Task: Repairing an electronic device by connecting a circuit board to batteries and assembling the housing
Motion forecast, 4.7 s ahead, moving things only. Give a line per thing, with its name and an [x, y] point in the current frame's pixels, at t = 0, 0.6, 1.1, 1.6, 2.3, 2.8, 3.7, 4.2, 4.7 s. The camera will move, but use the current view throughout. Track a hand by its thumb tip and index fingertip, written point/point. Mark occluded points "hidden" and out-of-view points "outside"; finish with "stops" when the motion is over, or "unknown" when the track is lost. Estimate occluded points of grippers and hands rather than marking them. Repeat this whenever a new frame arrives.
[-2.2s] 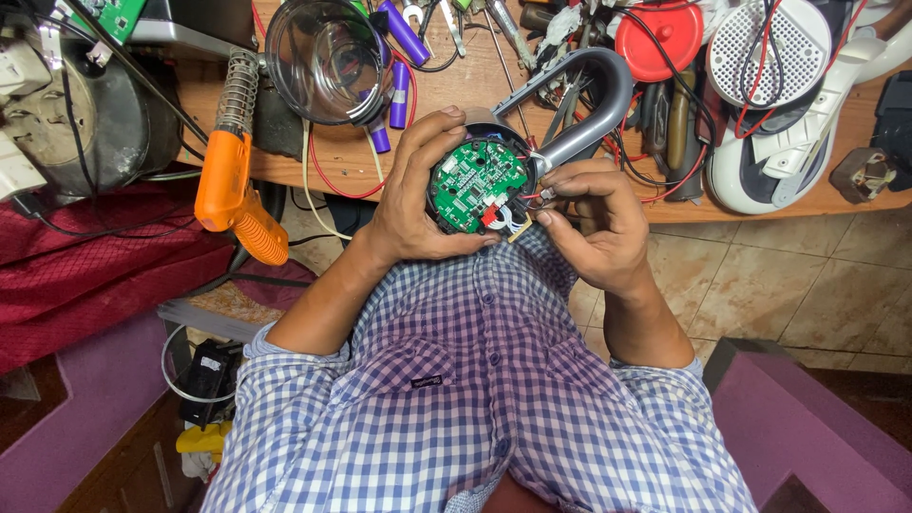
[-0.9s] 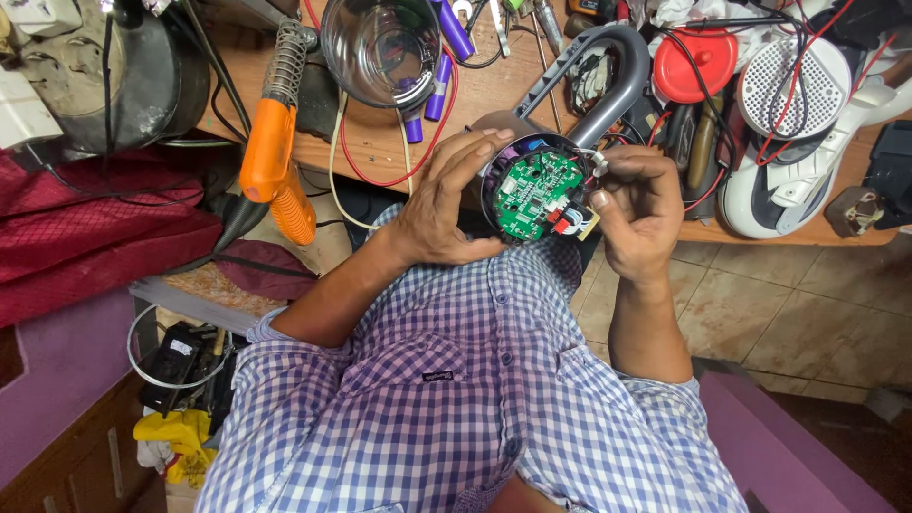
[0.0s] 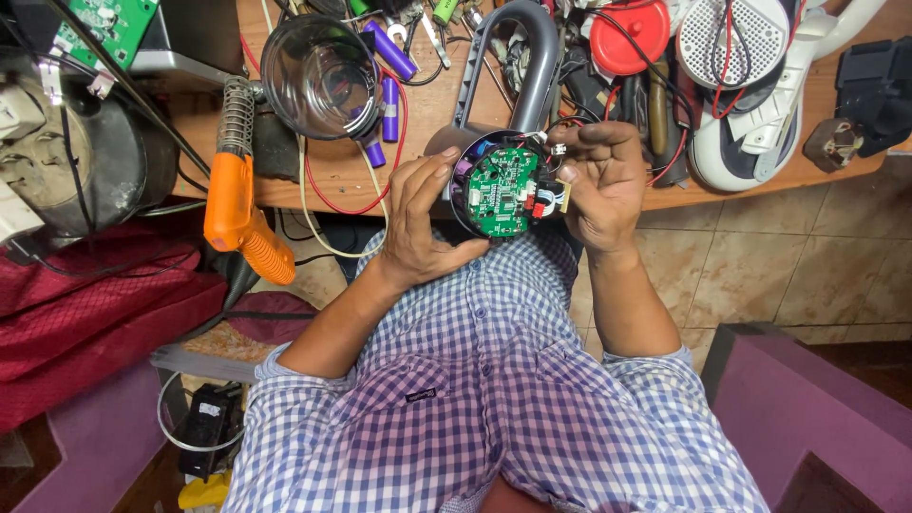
grey cylindrical housing with loop handle: [484, 154] [485, 152] [483, 155] [487, 155] [485, 158] [487, 158] [473, 182] [467, 180] [476, 165]
green circuit board assembly with purple batteries: [504, 191] [498, 192] [478, 205] [485, 205] [481, 205] [480, 205] [467, 195] [465, 181] [474, 158]
left hand: [497, 236]/[452, 169] [496, 235]/[449, 171] [509, 247]/[447, 166] [508, 241]/[456, 166] [504, 245]/[455, 167] [501, 249]/[455, 164] [491, 237]/[423, 145] [465, 236]/[428, 121] [480, 230]/[429, 116]
right hand: [563, 169]/[593, 136] [561, 171]/[587, 142] [541, 206]/[566, 178] [546, 206]/[557, 204] [547, 197]/[560, 195] [541, 217]/[552, 203] [517, 231]/[541, 221] [502, 243]/[519, 244] [501, 244]/[505, 247]

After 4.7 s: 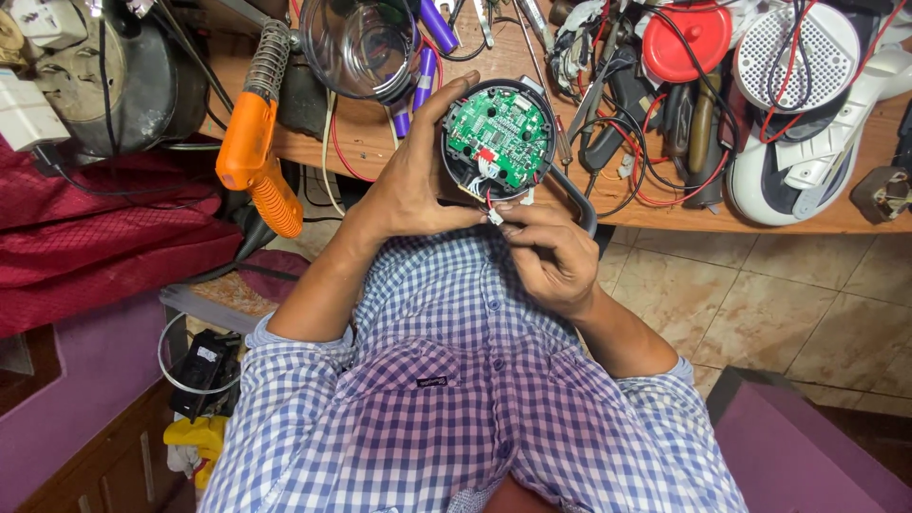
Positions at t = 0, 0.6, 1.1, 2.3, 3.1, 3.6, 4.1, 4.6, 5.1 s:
grey cylindrical housing with loop handle: [499, 145] [497, 135] [497, 136] [487, 145] [471, 141] [454, 143] [437, 145] [452, 150] [472, 151]
green circuit board assembly with purple batteries: [497, 137] [500, 126] [500, 129] [496, 136] [487, 134] [480, 138] [475, 141] [475, 153] [479, 161]
left hand: [492, 214]/[458, 85] [505, 194]/[448, 59] [487, 203]/[459, 193] [464, 181]/[452, 170] [449, 185]/[437, 170] [444, 195]/[437, 182] [432, 192]/[426, 177] [466, 207]/[416, 140] [503, 210]/[438, 84]
right hand: [510, 231]/[513, 234] [494, 228]/[502, 223] [543, 205]/[543, 200] [482, 202]/[531, 127] [491, 199]/[509, 92] [480, 218]/[492, 101] [471, 205]/[478, 95] [477, 218]/[459, 79] [484, 218]/[462, 92]

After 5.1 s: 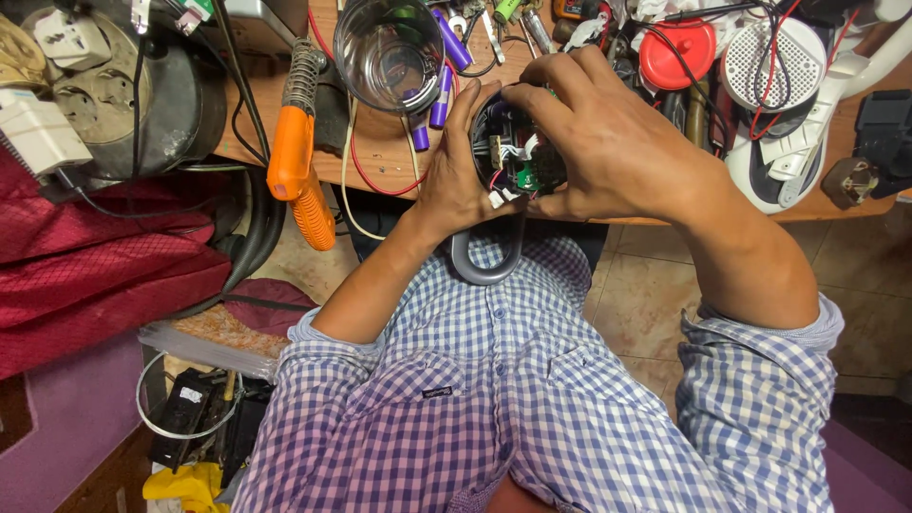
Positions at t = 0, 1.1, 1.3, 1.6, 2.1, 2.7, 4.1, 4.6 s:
grey cylindrical housing with loop handle: [506, 148] [515, 155] [518, 153] [515, 150] [514, 150] [514, 152] [505, 144] [513, 128]
green circuit board assembly with purple batteries: [522, 154] [528, 162] [536, 159] [568, 154] [586, 148] [568, 149] [541, 145] [665, 150]
left hand: [536, 203]/[472, 87] [542, 207]/[497, 94] [552, 202]/[505, 95] [547, 207]/[498, 95] [551, 214]/[503, 98] [550, 206]/[503, 110] [541, 195]/[463, 105] [543, 172]/[474, 86]
right hand: [525, 209]/[507, 89] [545, 214]/[519, 95] [552, 211]/[528, 90] [558, 217]/[558, 85] [577, 214]/[583, 77] [556, 211]/[568, 77] [536, 211]/[545, 67] [626, 217]/[698, 66]

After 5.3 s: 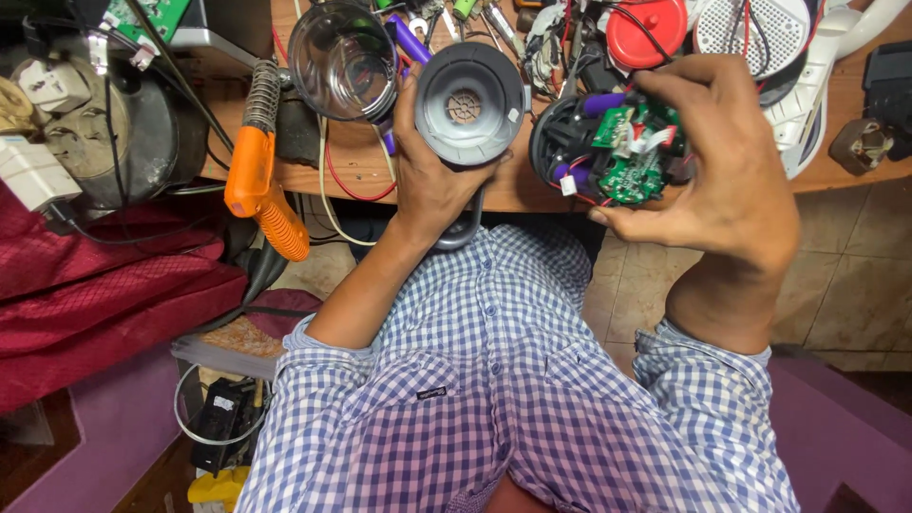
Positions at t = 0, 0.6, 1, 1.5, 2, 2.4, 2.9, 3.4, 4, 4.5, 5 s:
green circuit board assembly with purple batteries: [618, 148] [540, 200] [542, 197] [550, 184] [561, 196] [547, 201] [531, 207] [529, 208] [533, 212] [544, 222] [542, 222]
left hand: [512, 153]/[406, 82] [456, 172]/[436, 140] [538, 235]/[480, 172] [542, 228]/[508, 158] [557, 231]/[523, 172] [518, 215]/[493, 183] [534, 227]/[502, 188] [528, 225]/[495, 185] [529, 252]/[502, 169] [544, 242]/[513, 186] [535, 236]/[516, 202]
right hand: [593, 214]/[642, 73] [544, 242]/[528, 155] [577, 231]/[513, 150] [569, 229]/[600, 146] [611, 200]/[619, 151] [609, 190]/[585, 153] [623, 192]/[608, 149] [582, 207]/[581, 198] [581, 245]/[601, 217] [590, 242]/[597, 227] [581, 249]/[586, 239]

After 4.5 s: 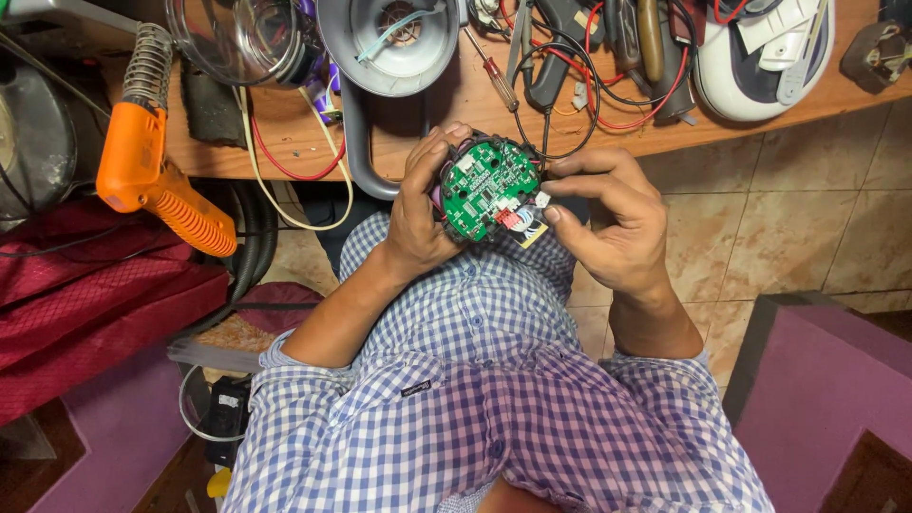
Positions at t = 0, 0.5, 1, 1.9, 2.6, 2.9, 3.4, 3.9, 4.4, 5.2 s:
green circuit board assembly with purple batteries: [490, 187] [493, 187] [496, 179] [496, 179] [500, 179] [499, 174] [502, 170] [500, 162] [501, 165] [509, 175]
left hand: [495, 210]/[448, 148] [488, 204]/[457, 166] [489, 196]/[460, 157] [494, 198]/[464, 153] [502, 198]/[469, 145] [502, 207]/[469, 135] [511, 194]/[474, 129] [495, 182]/[467, 116] [501, 179]/[470, 120] [515, 198]/[492, 138]
right hand: [546, 205]/[552, 185] [541, 214]/[546, 202] [543, 204]/[549, 193] [540, 203]/[546, 192] [551, 213]/[542, 203] [552, 213]/[545, 197] [549, 196]/[551, 178] [548, 191]/[544, 177] [538, 186]/[534, 168] [545, 199]/[537, 190]

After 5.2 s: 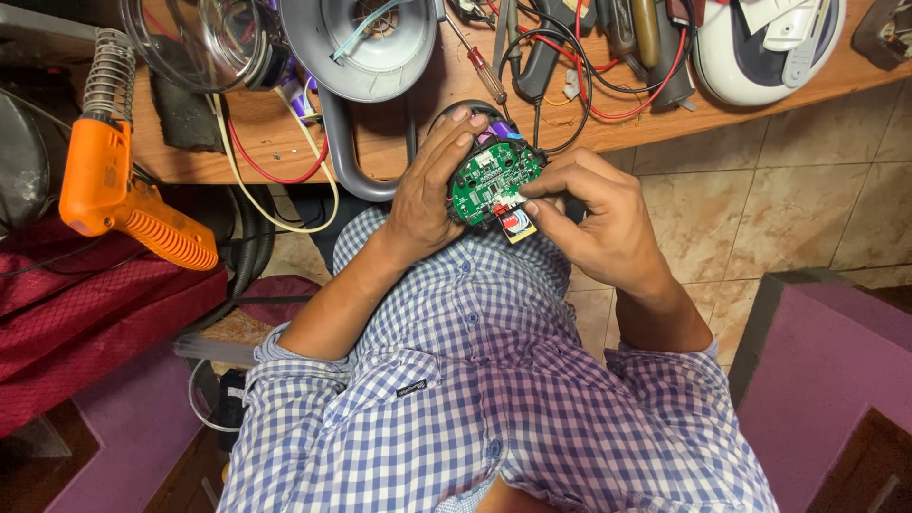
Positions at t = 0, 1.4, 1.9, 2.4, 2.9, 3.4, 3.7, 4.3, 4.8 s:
left hand: [502, 196]/[474, 136] [479, 196]/[473, 163] [469, 203]/[478, 188] [465, 203]/[476, 189] [470, 199]/[462, 171] [478, 197]/[456, 158] [481, 196]/[452, 152] [479, 192]/[456, 151] [476, 192]/[459, 148]

